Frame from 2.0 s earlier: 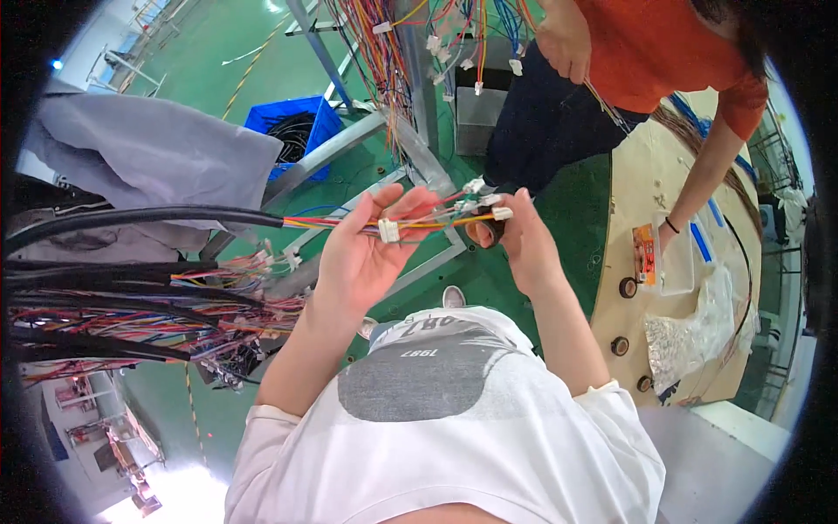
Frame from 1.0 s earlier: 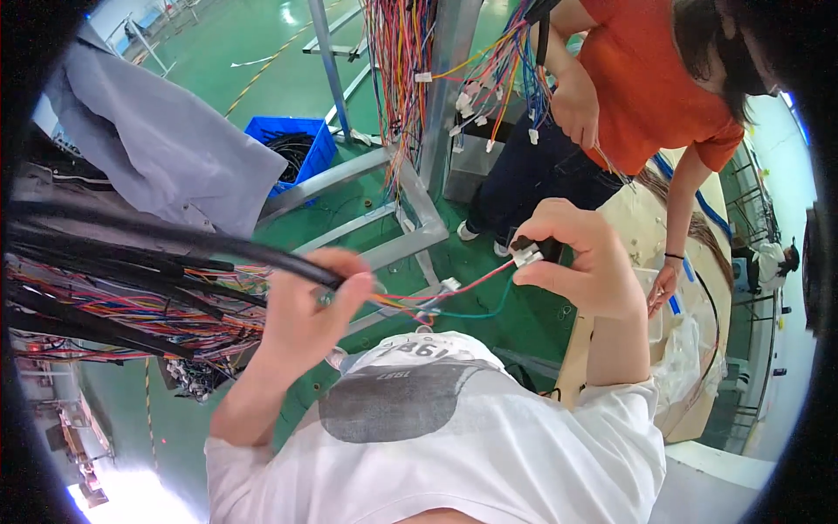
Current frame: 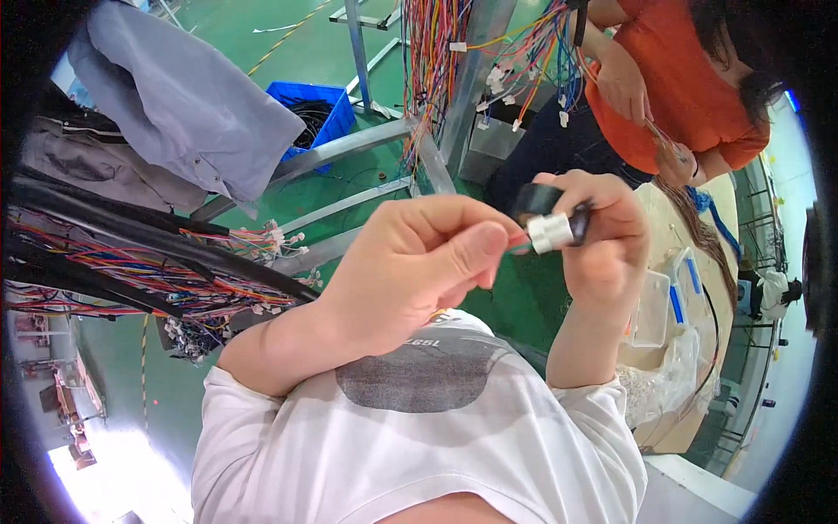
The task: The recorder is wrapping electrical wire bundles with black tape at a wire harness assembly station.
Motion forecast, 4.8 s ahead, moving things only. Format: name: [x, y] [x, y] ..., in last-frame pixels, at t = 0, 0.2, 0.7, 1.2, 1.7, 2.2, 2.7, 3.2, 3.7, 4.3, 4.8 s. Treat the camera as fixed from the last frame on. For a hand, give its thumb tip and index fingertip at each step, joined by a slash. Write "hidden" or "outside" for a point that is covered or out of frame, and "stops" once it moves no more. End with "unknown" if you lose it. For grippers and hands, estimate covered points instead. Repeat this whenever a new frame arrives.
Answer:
black tape roll: [541, 203] [541, 234] [513, 253] [508, 254] [503, 229] [506, 251] [469, 264] [473, 250] [476, 255] [472, 249] [470, 246]
black-sleeved wire harness with white connectors: [308, 293] [310, 290] [314, 300] [322, 307] [321, 304] [313, 281] [299, 279] [300, 268] [297, 275] [295, 270] [304, 287]
left hand: [506, 237]/[520, 247] [486, 212]/[499, 208] [490, 236]/[508, 215] [482, 252]/[510, 227] [497, 282]/[522, 239] [495, 239]/[502, 222] [474, 219]/[466, 223] [474, 198]/[474, 210] [451, 219]/[473, 219] [460, 253]/[454, 253] [479, 272]/[474, 218]
right hand: [578, 252]/[568, 207] [578, 239]/[556, 221] [516, 258]/[569, 178] [515, 251]/[571, 178] [516, 251]/[559, 183] [512, 236]/[538, 192] [505, 239]/[521, 222] [497, 230]/[502, 212] [504, 240]/[506, 218] [477, 238]/[474, 241] [486, 230]/[488, 215]

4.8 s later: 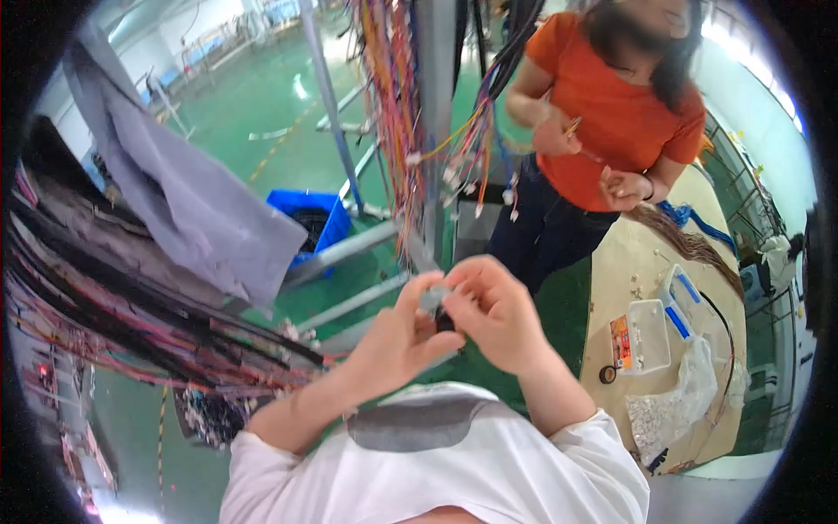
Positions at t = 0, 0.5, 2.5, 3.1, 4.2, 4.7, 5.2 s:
black tape roll: [444, 316] [426, 278] [393, 368] [426, 302] [402, 289] [424, 363] [415, 352]
black-sleeved wire harness with white connectors: [316, 359] [303, 372] [314, 380] [311, 364] [313, 375] [322, 382] [333, 375]
left hand: [454, 335]/[445, 293] [435, 291]/[448, 280] [384, 381]/[413, 307] [435, 333]/[426, 322] [399, 288]/[441, 288] [404, 368]/[430, 340] [436, 360]/[418, 305]
right hand: [450, 300]/[451, 288] [463, 308]/[462, 286] [459, 324]/[475, 298] [434, 330]/[455, 326] [459, 319]/[465, 331] [472, 305]/[476, 335] [424, 332]/[445, 343]

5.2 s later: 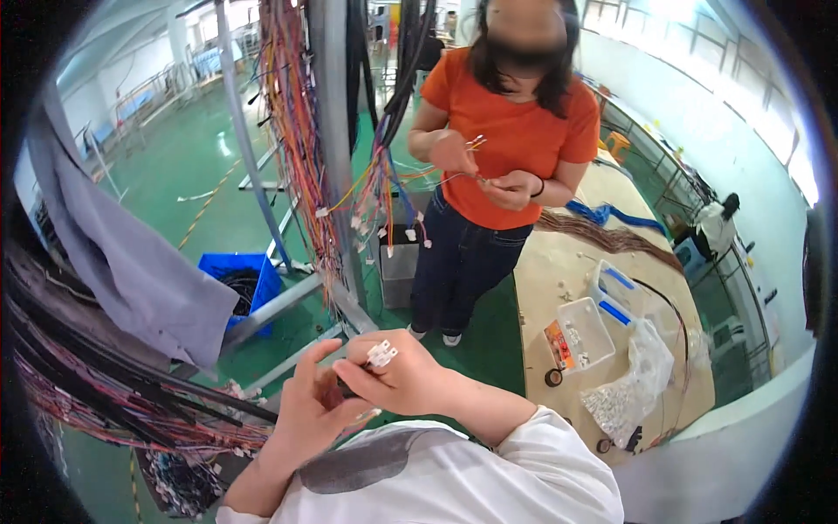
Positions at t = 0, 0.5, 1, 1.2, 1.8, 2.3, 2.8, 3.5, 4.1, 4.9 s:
black tape roll: [343, 389] [288, 363] [358, 402] [361, 397] [301, 336] [364, 371] [345, 348] [368, 376] [288, 353] [292, 341]
black-sleeved wire harness with white connectors: [272, 418] [245, 414] [256, 413] [262, 411] [250, 413] [263, 411] [254, 407] [271, 410] [246, 409] [249, 398]
left hand: [364, 394]/[337, 346] [284, 379]/[308, 345] [342, 385]/[336, 378] [355, 392]/[345, 364] [320, 344]/[342, 328] [358, 375]/[348, 370] [361, 377]/[360, 341] [376, 394]/[356, 345] [296, 367]/[316, 331] [299, 347]/[321, 321]
right hand: [343, 368]/[365, 376] [341, 377]/[362, 384] [340, 367]/[364, 373] [339, 369]/[363, 370] [364, 355]/[376, 369] [357, 334]/[378, 360] [346, 358]/[363, 364] [365, 343]/[372, 357] [373, 328]/[375, 351] [361, 321]/[364, 341]

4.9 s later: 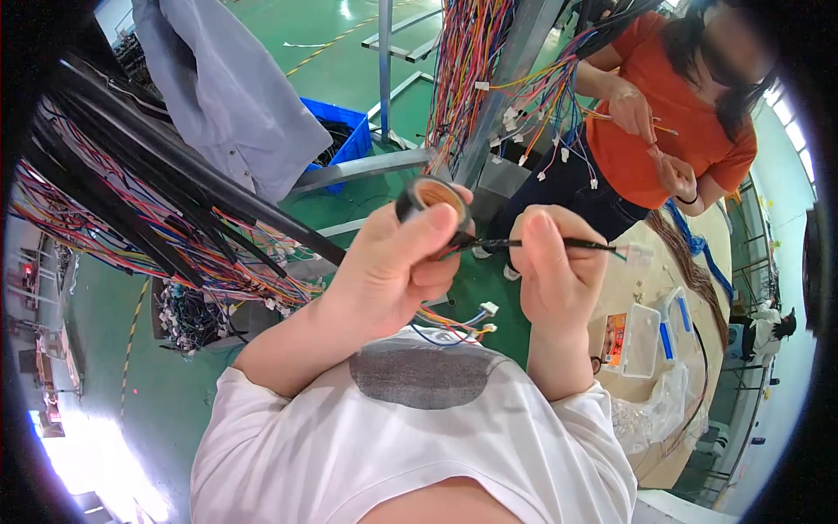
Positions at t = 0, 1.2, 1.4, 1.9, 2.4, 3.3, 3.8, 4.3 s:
black tape roll: [432, 208] [485, 285] [480, 271] [466, 233] [465, 235] [520, 230] [500, 272] [564, 217]
black-sleeved wire harness with white connectors: [340, 258] [354, 272] [349, 286] [336, 258] [329, 245] [356, 260] [345, 248] [350, 248]
left hand: [453, 219]/[470, 199] [453, 271]/[440, 269] [456, 292]/[445, 289] [448, 263]/[450, 257] [431, 207]/[430, 210] [488, 266]/[487, 274] [483, 218]/[486, 243] [477, 268]/[473, 259]
right hand: [529, 222]/[518, 246] [462, 293]/[469, 289] [480, 315]/[490, 322] [452, 243]/[457, 229] [471, 227]/[462, 241] [543, 217]/[519, 226] [489, 294]/[493, 271] [527, 231]/[541, 222]

